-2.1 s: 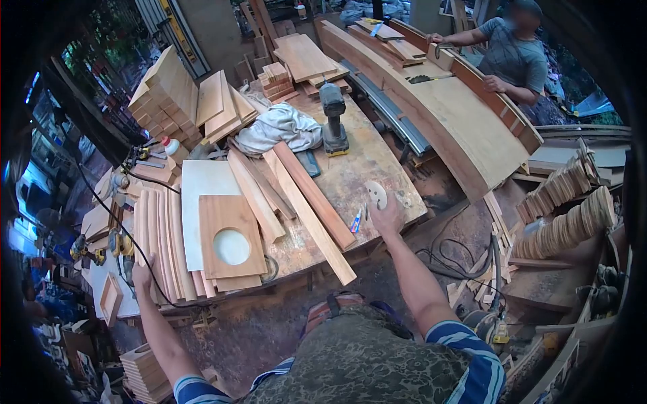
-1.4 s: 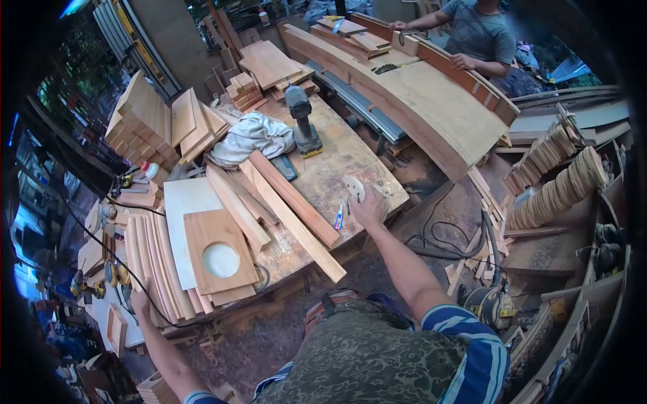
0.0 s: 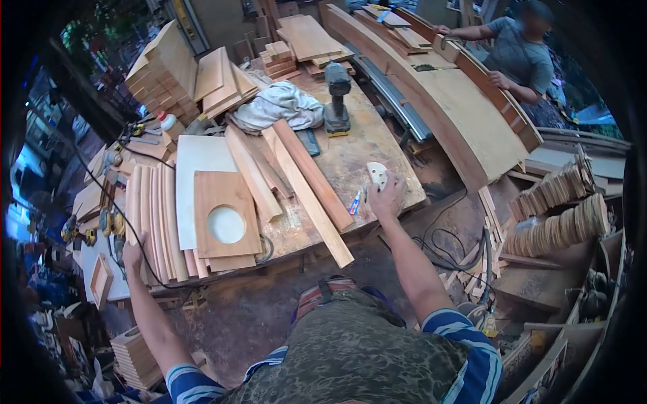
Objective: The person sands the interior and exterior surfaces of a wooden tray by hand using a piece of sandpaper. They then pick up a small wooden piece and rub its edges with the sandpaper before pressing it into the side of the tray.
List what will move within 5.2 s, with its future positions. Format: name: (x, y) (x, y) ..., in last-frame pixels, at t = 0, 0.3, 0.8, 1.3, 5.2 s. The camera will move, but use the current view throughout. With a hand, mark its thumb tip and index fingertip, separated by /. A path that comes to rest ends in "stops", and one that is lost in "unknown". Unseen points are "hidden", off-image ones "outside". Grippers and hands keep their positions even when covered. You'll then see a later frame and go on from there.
folded white sandpaper disc: (377, 175) (377, 175) (377, 175) (377, 175) (122, 308)
left hand: (144, 233)/(135, 239) (143, 232)/(136, 236) (144, 232)/(135, 237) (143, 232)/(136, 238) (66, 331)/(65, 328)
right hand: (376, 186)/(389, 172) (377, 186)/(389, 173) (376, 186)/(387, 173) (376, 186)/(386, 173) (127, 315)/(120, 305)

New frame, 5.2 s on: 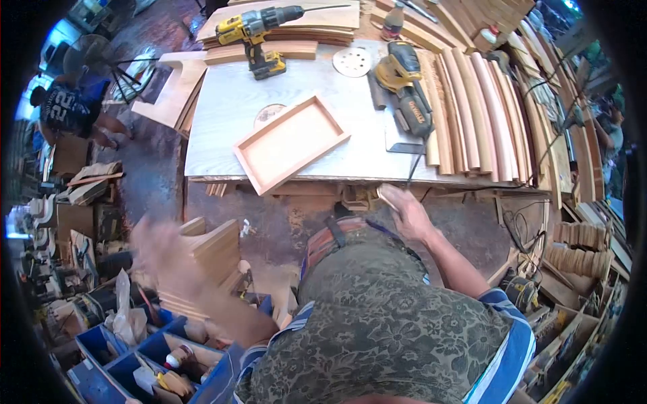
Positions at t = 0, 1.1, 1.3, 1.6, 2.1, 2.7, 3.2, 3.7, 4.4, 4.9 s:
folded white sandpaper disc: (387, 198) (311, 169) (323, 178) (306, 192) (321, 170) (343, 166) (322, 173) (319, 166) (313, 171) (313, 177)
wooden tray with handle slots: (291, 144) (276, 127) (300, 123) (300, 123) (302, 125) (313, 111) (311, 109) (307, 111) (316, 112) (315, 116)
left hand: (161, 265)/(156, 255) (255, 146)/(231, 110) (291, 145)/(267, 95) (295, 145)/(270, 94) (288, 152)/(265, 105) (306, 133)/(285, 81) (303, 128)/(285, 81) (303, 124)/(294, 89) (310, 126)/(300, 84) (305, 135)/(294, 89)
right hand: (397, 212)/(382, 192) (315, 185)/(306, 151) (321, 188)/(316, 154) (305, 199)/(298, 163) (315, 185)/(315, 153) (338, 177)/(337, 145) (314, 185)/(316, 148) (320, 176)/(322, 143) (321, 182)/(319, 149) (323, 187)/(321, 155)

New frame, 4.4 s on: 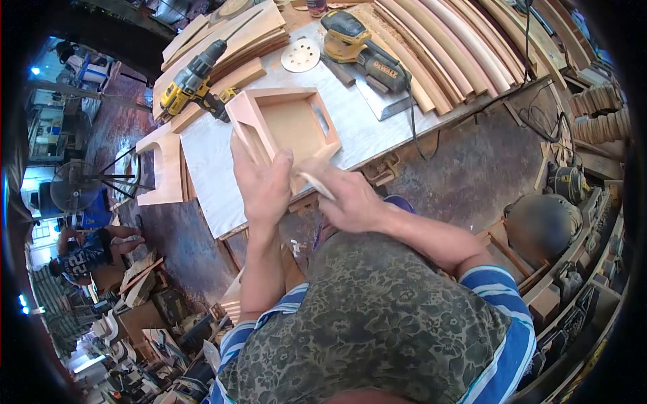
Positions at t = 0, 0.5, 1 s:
folded white sandpaper disc: (316, 185) (321, 188) (342, 157)
left hand: (287, 153)/(255, 118) (288, 162)/(253, 125) (297, 166)/(259, 124)
right hand: (329, 191)/(311, 162) (335, 192)/(317, 164) (346, 172)/(330, 150)

